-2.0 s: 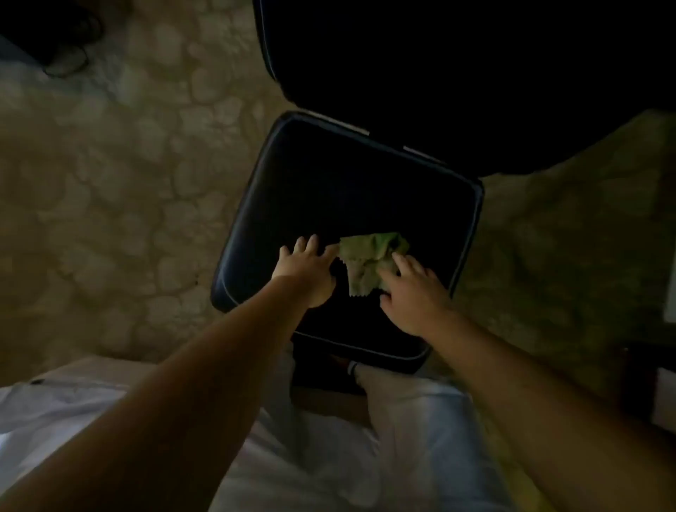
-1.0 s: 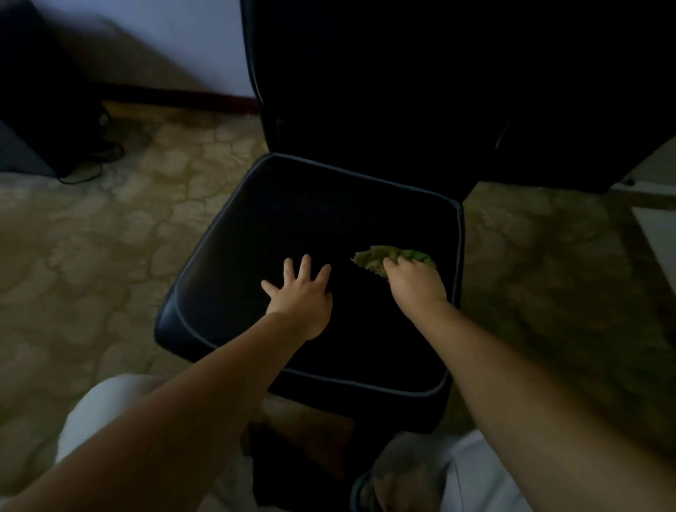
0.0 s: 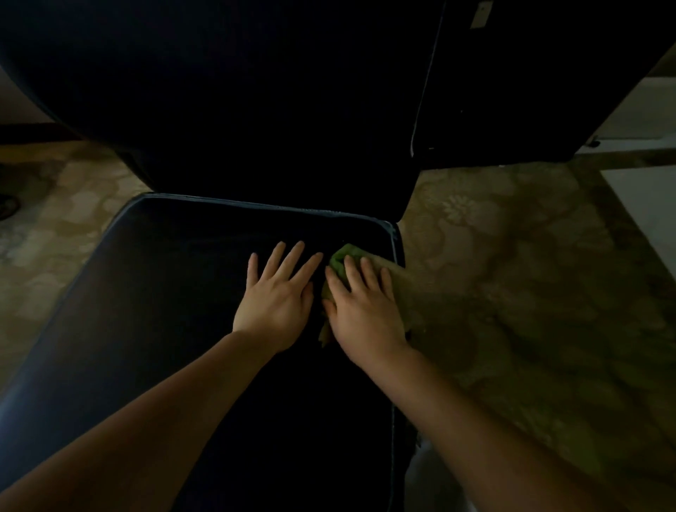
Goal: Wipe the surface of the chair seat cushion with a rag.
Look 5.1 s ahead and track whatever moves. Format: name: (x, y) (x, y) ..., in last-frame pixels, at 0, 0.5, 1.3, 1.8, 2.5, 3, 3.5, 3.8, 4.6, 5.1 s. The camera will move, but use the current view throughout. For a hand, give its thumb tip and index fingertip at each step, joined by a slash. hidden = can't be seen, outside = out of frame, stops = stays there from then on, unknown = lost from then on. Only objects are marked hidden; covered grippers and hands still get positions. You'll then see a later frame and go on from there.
green rag: (351, 277) (388, 250) (385, 252) (384, 255) (385, 267) (384, 272) (385, 263) (384, 271) (384, 264) (383, 257)
left hand: (310, 282)/(318, 247) (336, 282)/(336, 244) (355, 296)/(348, 248) (355, 297)/(347, 249) (355, 306)/(347, 259) (355, 308)/(347, 262) (356, 307)/(346, 260) (356, 307)/(346, 261) (354, 334)/(347, 278) (355, 334)/(346, 278)
right hand: (325, 297)/(329, 261) (372, 268)/(372, 238) (377, 259)/(375, 234) (368, 274)/(377, 247) (377, 275)/(381, 244) (374, 285)/(382, 253) (377, 270)/(387, 240) (375, 285)/(387, 254) (375, 273)/(384, 243) (376, 265)/(382, 236)

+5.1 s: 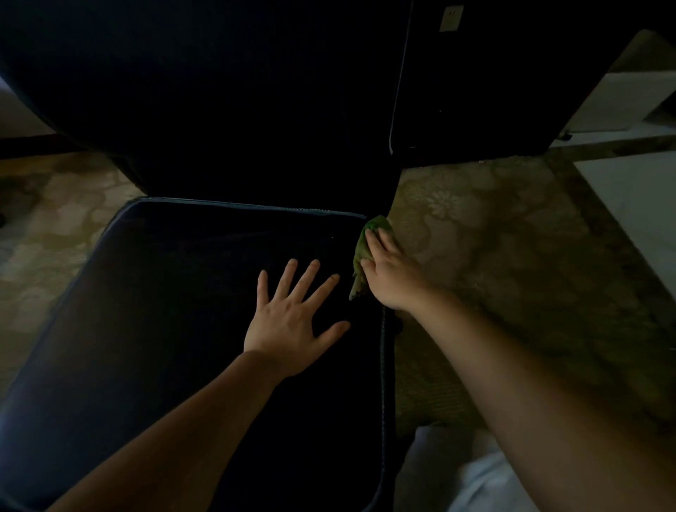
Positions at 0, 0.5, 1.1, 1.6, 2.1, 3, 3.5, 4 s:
green rag: (370, 248) (370, 265) (370, 256) (371, 271) (371, 251) (369, 274) (367, 273) (366, 264)
left hand: (346, 319)/(336, 269) (346, 323)/(337, 272) (346, 323)/(338, 272) (346, 321)/(336, 272) (347, 320)/(336, 269) (352, 322)/(335, 266) (353, 321)/(333, 262) (341, 344)/(332, 277)
right hand: (363, 256)/(368, 229) (362, 275)/(370, 245) (362, 264)/(370, 234) (362, 283)/(371, 252) (366, 254)/(372, 227) (357, 288)/(357, 255) (357, 291)/(358, 257) (355, 275)/(356, 245)

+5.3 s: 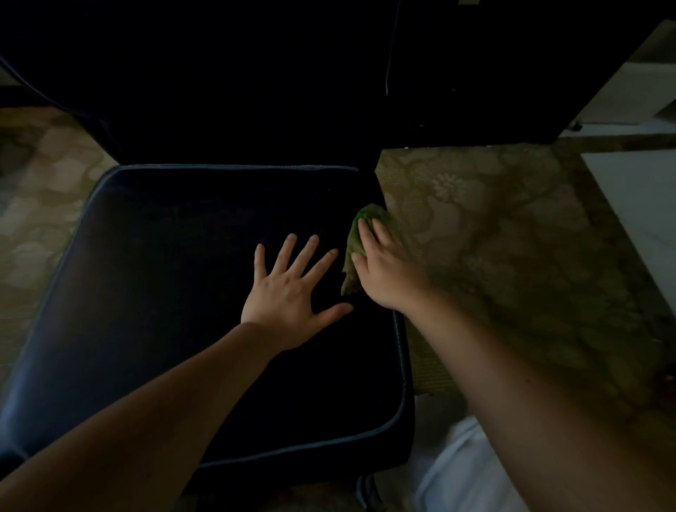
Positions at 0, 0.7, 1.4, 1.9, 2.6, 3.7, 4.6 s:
green rag: (364, 241) (367, 250) (369, 251) (368, 254) (364, 244) (368, 254) (368, 250)
right hand: (353, 250)/(361, 218) (356, 266)/(361, 232) (358, 265)/(362, 231) (357, 267)/(359, 232) (349, 258)/(357, 222) (359, 270)/(363, 234) (357, 262)/(363, 228)

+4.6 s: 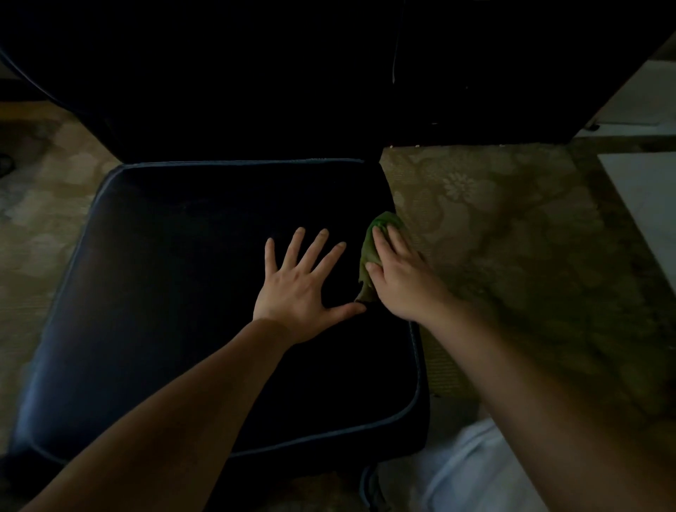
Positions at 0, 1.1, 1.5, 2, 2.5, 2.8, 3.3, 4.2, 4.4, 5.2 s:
green rag: (378, 248) (378, 249) (379, 259) (378, 265) (372, 259) (372, 268) (370, 262) (372, 266) (371, 269) (377, 274)
black leather chair: (232, 290) (220, 291) (219, 291) (226, 302) (228, 297) (221, 298) (224, 296) (225, 296) (226, 295) (231, 295)
left hand: (362, 303)/(341, 238) (363, 301)/(340, 236) (361, 303)/(341, 237) (357, 320)/(338, 254) (356, 320)/(337, 256) (353, 327)/(335, 257) stops
right hand: (367, 259)/(373, 226) (368, 257)/(377, 224) (368, 274)/(376, 238) (365, 282)/(371, 243) (356, 278)/(365, 238) (355, 289)/(364, 247) (353, 276)/(368, 237) (355, 283)/(372, 243) (355, 288)/(373, 246) (363, 293)/(371, 252)

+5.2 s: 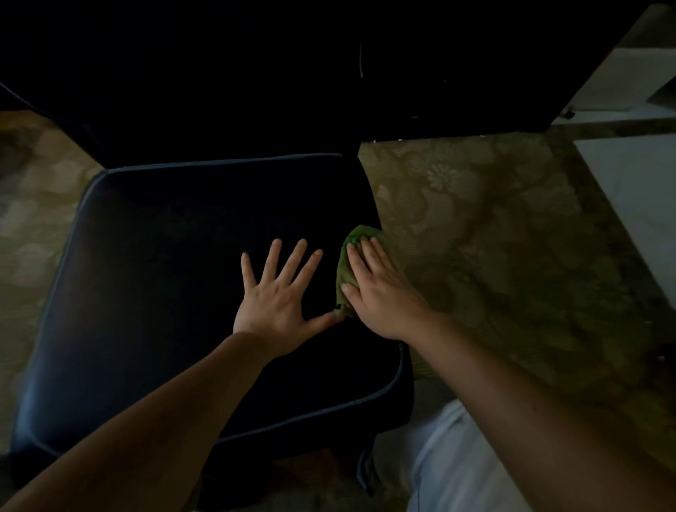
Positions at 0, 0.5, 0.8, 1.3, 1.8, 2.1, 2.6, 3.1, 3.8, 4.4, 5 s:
green rag: (358, 262) (355, 254) (356, 265) (357, 259) (360, 264) (358, 257) (363, 258) (367, 273) (370, 296) (369, 299) (365, 292)
left hand: (339, 311)/(317, 247) (342, 309)/(318, 245) (340, 308)/(317, 245) (343, 305)/(318, 243) (342, 303)/(319, 241) (344, 298)/(318, 239) (346, 296)/(317, 237) (348, 304)/(320, 237) (335, 334)/(323, 273) stops
right hand: (345, 280)/(351, 241) (341, 270)/(352, 231) (344, 282)/(353, 242) (344, 277)/(353, 239) (351, 279)/(355, 242) (349, 273)/(354, 237) (356, 276)/(357, 238) (359, 293)/(359, 252) (354, 313)/(363, 270) (350, 315)/(361, 272) (351, 309)/(361, 267)

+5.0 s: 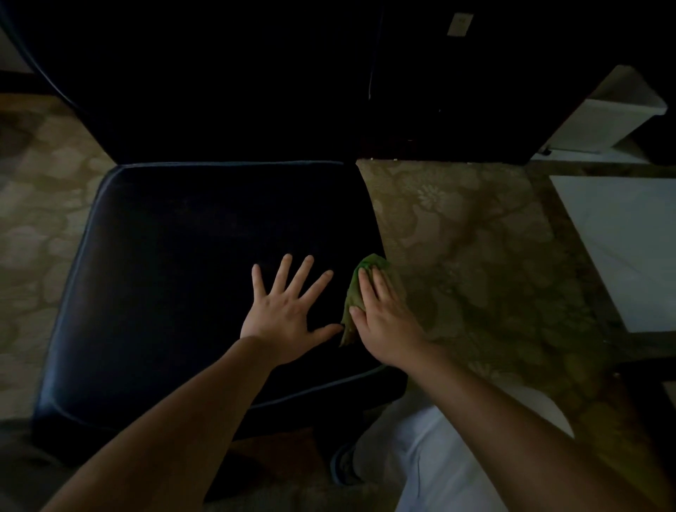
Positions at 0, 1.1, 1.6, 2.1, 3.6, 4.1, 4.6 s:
green rag: (365, 289) (372, 290) (378, 296) (381, 305) (377, 298) (378, 299) (384, 300)
black leather chair: (225, 277) (239, 278) (238, 278) (236, 280) (232, 279) (228, 278) (225, 276)
left hand: (340, 324)/(328, 267) (344, 320)/(330, 263) (346, 320)/(331, 263) (349, 315)/(332, 261) (350, 312)/(334, 259) (351, 313)/(350, 269) (357, 304)/(351, 262)
right hand: (352, 303)/(363, 267) (363, 302)/(365, 267) (369, 308)/(375, 273) (373, 317)/(381, 281) (365, 308)/(377, 272) (364, 309)/(379, 273) (370, 312)/(386, 276)

